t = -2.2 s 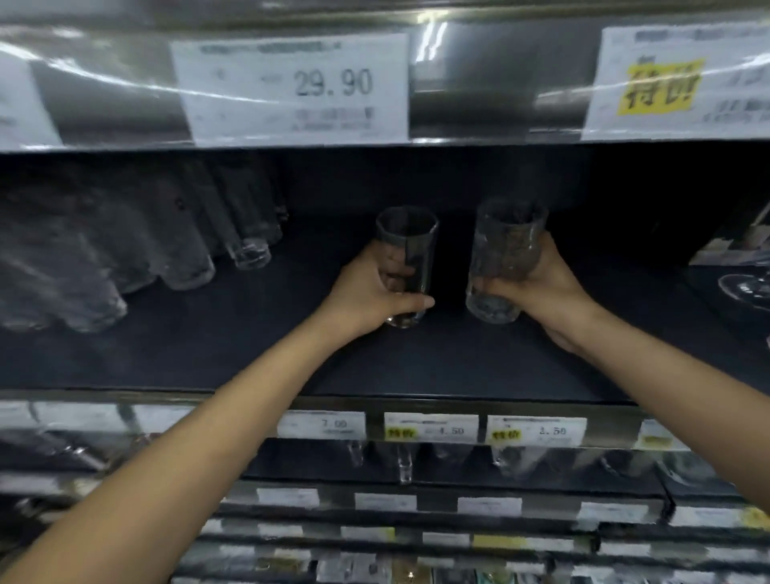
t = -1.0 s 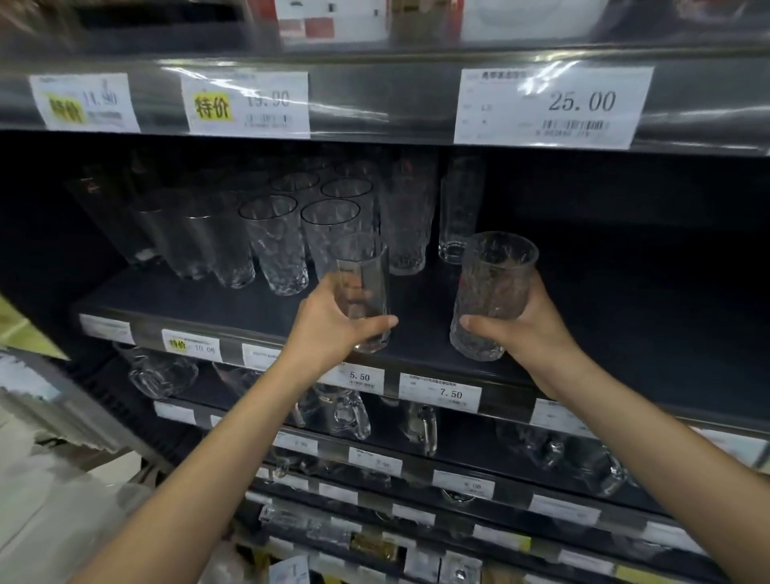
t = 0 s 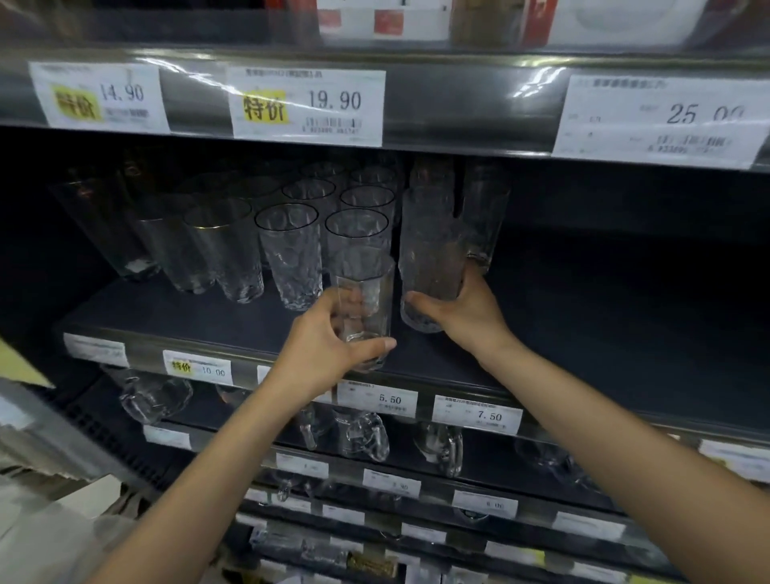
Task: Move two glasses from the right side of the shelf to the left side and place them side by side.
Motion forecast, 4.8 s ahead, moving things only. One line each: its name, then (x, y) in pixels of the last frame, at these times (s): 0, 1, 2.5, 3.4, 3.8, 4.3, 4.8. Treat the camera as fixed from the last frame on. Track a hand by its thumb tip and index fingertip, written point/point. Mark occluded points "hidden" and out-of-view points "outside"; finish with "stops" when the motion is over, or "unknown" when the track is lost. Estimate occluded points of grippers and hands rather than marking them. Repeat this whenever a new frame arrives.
clear faceted glass: (363, 311) (359, 307) (504, 287) (485, 248) stops
left hand: (394, 341)/(366, 300) (393, 343)/(363, 298) (531, 319)/(477, 284) (498, 279)/(460, 270) (496, 277)/(457, 269) (497, 279)/(460, 274) (495, 279)/(462, 275)
right hand: (404, 295)/(434, 263) (389, 284)/(424, 258) (568, 330)/(575, 301) stops

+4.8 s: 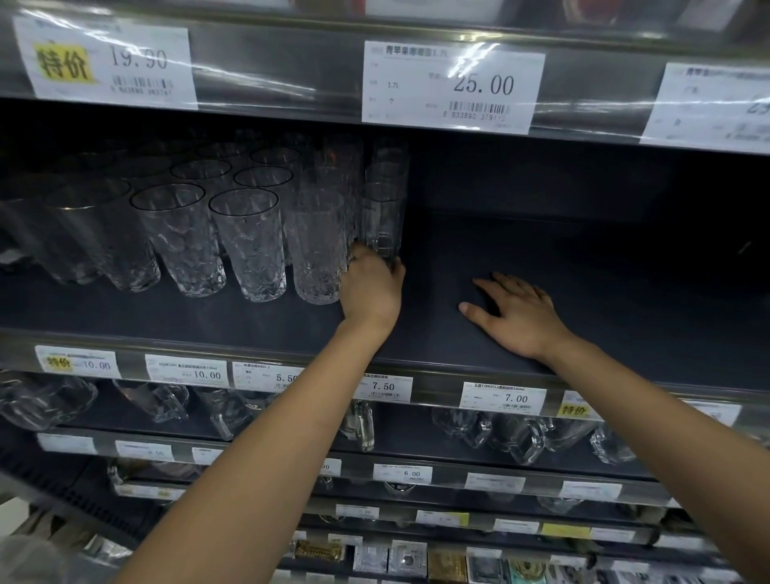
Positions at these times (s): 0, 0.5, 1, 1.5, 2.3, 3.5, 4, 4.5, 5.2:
left hand: (395, 257)/(365, 255) (395, 263)/(362, 263) (271, 258)/(229, 250) (279, 278)/(241, 256) (267, 279)/(248, 266) (191, 276)/(185, 254) (187, 276)/(184, 257) (34, 244)/(11, 248) (83, 264)/(67, 235)
right hand: (463, 303)/(474, 277) (464, 302)/(474, 278) (341, 267)/(366, 250) (290, 280)/(340, 251) (293, 276)/(343, 257) (231, 273)/(284, 262) (224, 278)/(277, 267) (51, 263)/(101, 258) (88, 264)/(145, 250)

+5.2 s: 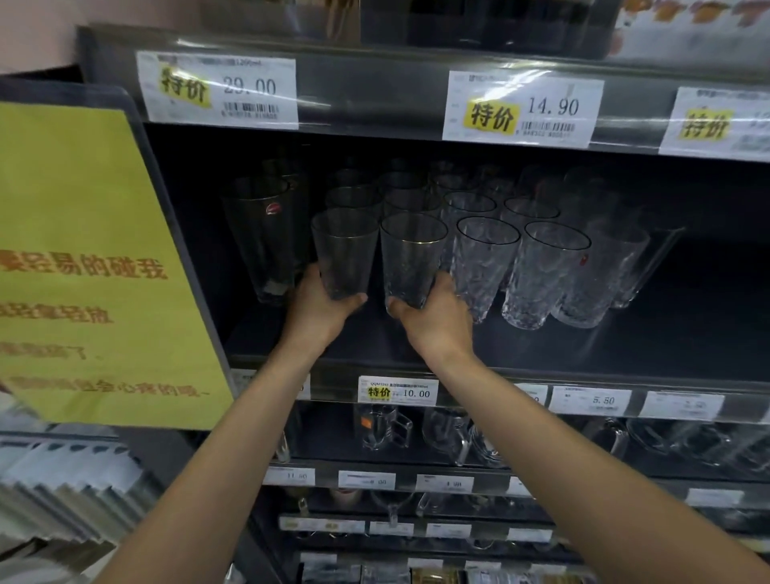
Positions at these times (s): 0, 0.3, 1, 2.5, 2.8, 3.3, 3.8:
clear faceted glass: (646, 263) (646, 263) (646, 263) (633, 260) stops
left hand: (366, 294)/(336, 266) (367, 295)/(340, 266) (364, 287)/(327, 264) (638, 312)/(569, 290) (623, 306)/(568, 291) stops
right hand: (390, 294)/(426, 279) (394, 294)/(431, 278) (400, 300)/(437, 287) (624, 298)/(638, 270) (624, 291)/(630, 271) stops

